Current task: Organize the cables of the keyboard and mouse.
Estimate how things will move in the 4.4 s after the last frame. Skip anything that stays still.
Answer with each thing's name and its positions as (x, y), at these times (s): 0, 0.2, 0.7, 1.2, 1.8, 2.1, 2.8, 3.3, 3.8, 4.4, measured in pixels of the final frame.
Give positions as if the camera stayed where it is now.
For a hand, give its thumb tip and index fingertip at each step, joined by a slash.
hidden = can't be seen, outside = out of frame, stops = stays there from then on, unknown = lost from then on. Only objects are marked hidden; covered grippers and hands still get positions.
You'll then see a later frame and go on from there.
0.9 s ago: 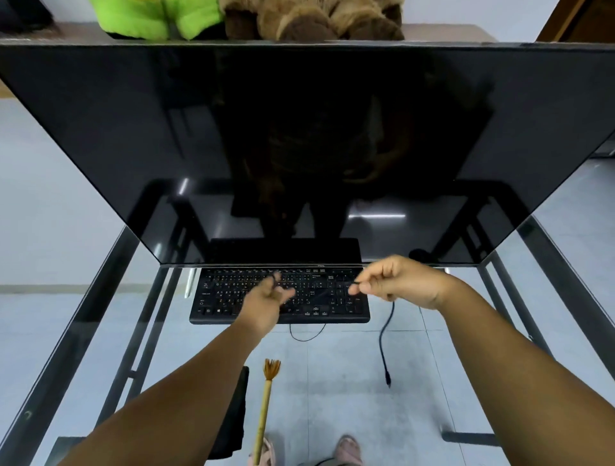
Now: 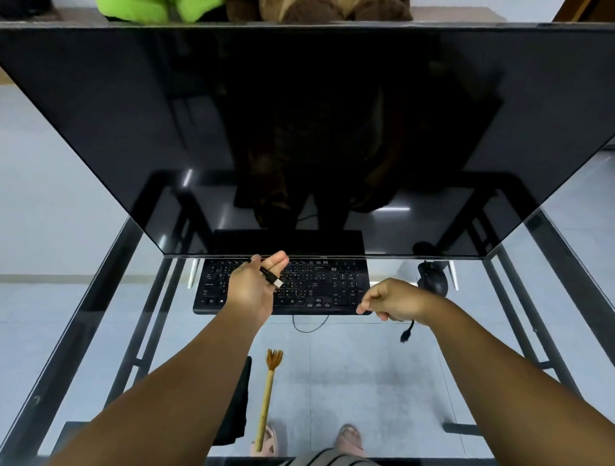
black USB cable: (322, 300) (326, 300) (332, 302) (325, 313) (330, 295) (330, 295) (347, 289) (352, 287) (352, 288) (347, 283)
left hand: (257, 260)/(259, 258) (263, 263)/(260, 255) (318, 293)/(323, 289) (254, 279)/(260, 276) (324, 283)/(346, 311) (322, 276)/(324, 289) (332, 272)/(336, 284) (337, 271)/(342, 286) (341, 284)/(348, 295) (331, 279)/(336, 285)
right hand: (363, 302)/(359, 313) (364, 317)/(358, 323) (362, 288)/(349, 295) (371, 326)/(365, 337) (371, 268)/(368, 273) (364, 283)/(366, 287) (370, 260)/(370, 260) (363, 271)/(365, 270) (368, 283)/(366, 277) (367, 286)/(368, 283)

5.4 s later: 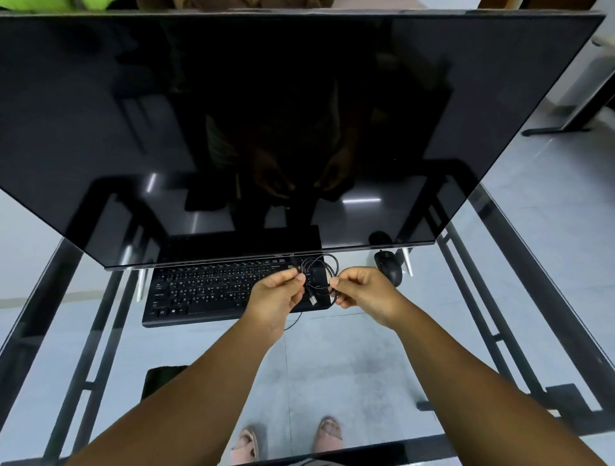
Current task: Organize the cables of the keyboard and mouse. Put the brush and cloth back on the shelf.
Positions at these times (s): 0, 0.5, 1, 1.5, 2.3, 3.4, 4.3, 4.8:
black USB cable: (319, 278) (343, 292) (352, 282) (351, 280) (356, 279) (356, 279) hidden hidden
wooden-handled brush: (220, 409) (220, 409) (220, 409) (220, 409) (220, 409) (192, 366) outside outside
black folded cloth: (161, 380) (161, 380) (161, 380) (161, 380) (161, 380) (169, 385) outside outside
left hand: (303, 278)/(300, 270) (337, 294)/(332, 288) (347, 278)/(342, 275) (344, 273)/(330, 266) (259, 308)/(262, 303) (166, 363)/(155, 359) outside outside
right hand: (330, 281)/(331, 292) (359, 286)/(361, 303) (369, 322)/(378, 291) (368, 322)/(378, 294) (328, 338)/(331, 315) (215, 354)/(226, 355) outside outside

